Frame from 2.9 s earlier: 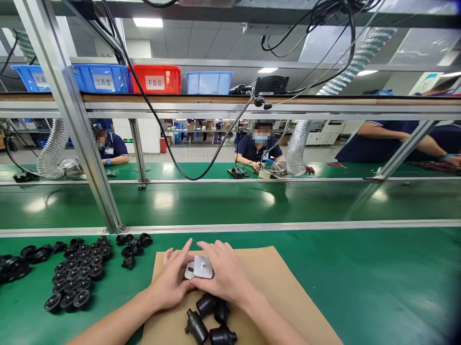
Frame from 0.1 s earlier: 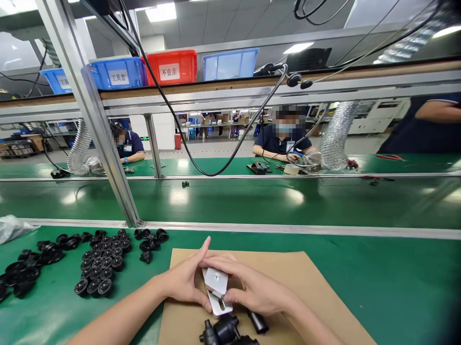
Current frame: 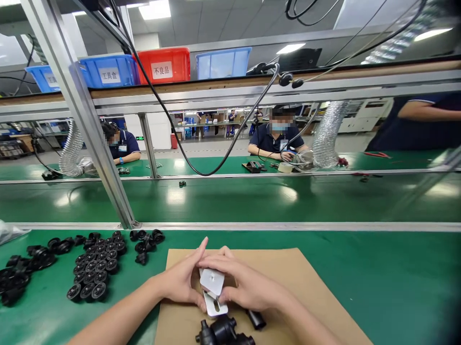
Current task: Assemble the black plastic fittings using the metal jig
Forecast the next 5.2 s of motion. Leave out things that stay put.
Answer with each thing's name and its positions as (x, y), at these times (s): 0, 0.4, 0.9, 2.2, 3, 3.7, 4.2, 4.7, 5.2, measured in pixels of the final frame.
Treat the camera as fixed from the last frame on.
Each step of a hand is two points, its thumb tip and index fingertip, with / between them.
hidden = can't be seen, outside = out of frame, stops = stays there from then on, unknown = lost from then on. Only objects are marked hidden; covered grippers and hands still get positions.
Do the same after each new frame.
square metal jig block: (212, 282) (212, 269) (212, 270) (279, 263) (287, 272) stops
slotted metal jig base: (213, 298) (210, 284) (210, 283) (210, 271) (208, 275) (205, 275) (204, 274) (206, 275) (214, 284)
bunch of assembled black fittings: (229, 330) (229, 330) (229, 330) (238, 325) (243, 307) (247, 270) (222, 240) (206, 212) (210, 209)
left hand: (210, 322)/(204, 238) (218, 303)/(206, 242) (214, 296)/(204, 238) (221, 311)/(231, 291) (202, 281)/(211, 250) (205, 289)/(212, 254) (205, 290)/(214, 255) (211, 295)/(216, 256) (226, 310)/(221, 258)
right hand: (226, 301)/(199, 267) (223, 290)/(201, 261) (220, 287)/(201, 258) (280, 272)/(275, 258) (238, 334)/(230, 309) (249, 300)/(245, 259) (218, 253)/(223, 229) (204, 219)/(209, 205) (214, 225)/(213, 212)

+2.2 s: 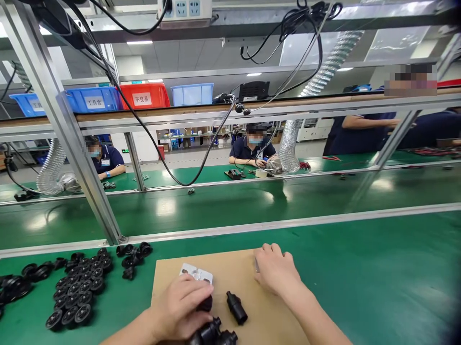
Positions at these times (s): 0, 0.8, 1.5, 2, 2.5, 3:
slotted metal jig base: (195, 276) (194, 281) (192, 282) (190, 281) (192, 282) (200, 290)
bunch of assembled black fittings: (218, 319) (226, 306) (230, 271) (208, 247) (193, 222) (196, 219)
left hand: (206, 314)/(213, 291) (190, 289)/(197, 257) (193, 297)/(198, 261) (193, 298)/(199, 261) (199, 302)/(202, 262) (213, 315)/(207, 264)
right hand: (259, 271)/(255, 259) (224, 335)/(216, 312) (233, 301)/(228, 262) (205, 260)/(208, 236) (191, 229)/(195, 214) (200, 234)/(199, 221)

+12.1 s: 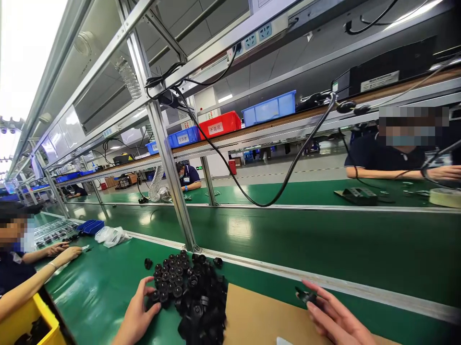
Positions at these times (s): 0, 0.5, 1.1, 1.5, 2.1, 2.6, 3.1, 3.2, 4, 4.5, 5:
round black plastic cap: (153, 297) (242, 344) (253, 306) (255, 309) (255, 309) (253, 309) (255, 310) (254, 310) (265, 305) (284, 293) hidden
black plastic nozzle fitting: (306, 296) (277, 283) (267, 288) (267, 312) (262, 308) (262, 308) (266, 310) (266, 311) (273, 305) (287, 295) hidden
left hand: (158, 302)/(154, 280) outside/(245, 339) (263, 318)/(260, 296) (266, 320)/(266, 304) (265, 321)/(267, 305) (265, 323)/(264, 301) (265, 324)/(264, 301) (266, 324)/(266, 300) (256, 329)/(254, 287) (179, 273)/(187, 267) (188, 277)/(189, 268)
right hand: (306, 301)/(303, 284) (276, 284)/(273, 272) (270, 295)/(263, 284) (271, 325)/(261, 307) (272, 316)/(254, 303) (273, 314)/(259, 305) (280, 306)/(260, 297) (285, 309)/(258, 300) (272, 301)/(286, 319) (283, 295)/(281, 275) (217, 268)/(217, 262)

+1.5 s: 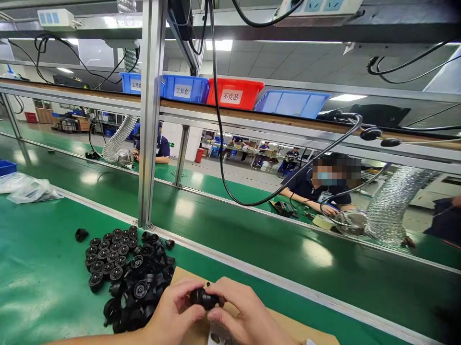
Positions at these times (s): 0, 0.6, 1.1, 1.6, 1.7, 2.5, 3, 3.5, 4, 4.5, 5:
round black plastic cap: (198, 297) (197, 296) (196, 297) (197, 298) (197, 297) (206, 291) (220, 276) hidden hidden hidden hidden
black plastic nozzle fitting: (210, 301) (207, 298) (206, 298) (208, 298) (208, 299) (214, 291) (223, 278) hidden hidden hidden hidden
round black plastic cap: hidden hidden hidden hidden hidden hidden hidden (128, 233) (155, 254) (169, 262) (168, 263)
black plastic nozzle fitting: hidden hidden hidden hidden hidden (169, 246) (169, 246) (168, 243) (194, 244) (182, 255) (178, 261)
left hand: (207, 309)/(209, 292) (204, 308)/(209, 292) (205, 311)/(208, 289) (204, 311)/(208, 289) (205, 312)/(211, 289) (193, 315)/(204, 278) (119, 252)/(132, 245) (129, 255)/(133, 246) (162, 257)/(161, 249) (174, 270)/(177, 253) (173, 270)/(178, 251)
right hand: (211, 313)/(205, 297) (214, 305)/(201, 293) (216, 304)/(205, 295) (223, 297)/(207, 287) (227, 299)/(205, 290) (215, 289)/(220, 302) (221, 279)/(221, 260) (165, 249)/(166, 243) (198, 235)/(192, 239) (182, 258)/(184, 254) (180, 264)/(179, 259)

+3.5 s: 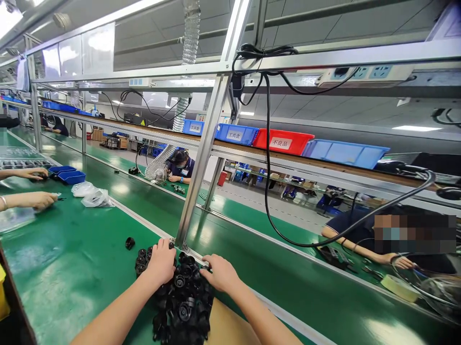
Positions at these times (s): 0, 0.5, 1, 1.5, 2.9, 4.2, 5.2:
round black plastic cap: (171, 246) (202, 273) (217, 285) (216, 286) (217, 289) hidden hidden
black plastic nozzle fitting: (206, 265) (239, 273) (231, 281) (227, 285) (229, 291) hidden hidden
left hand: (171, 269)/(175, 260) (209, 278)/(207, 269) (223, 295)/(223, 278) (221, 294)/(225, 276) (221, 298)/(226, 281) (173, 260)/(179, 246) (176, 260)/(179, 254)
right hand: (203, 271)/(203, 264) (245, 263)/(236, 267) (233, 283)/(231, 280) (232, 290)/(228, 284) (239, 285)/(231, 293) (220, 277)/(221, 281) (184, 252)/(185, 251)

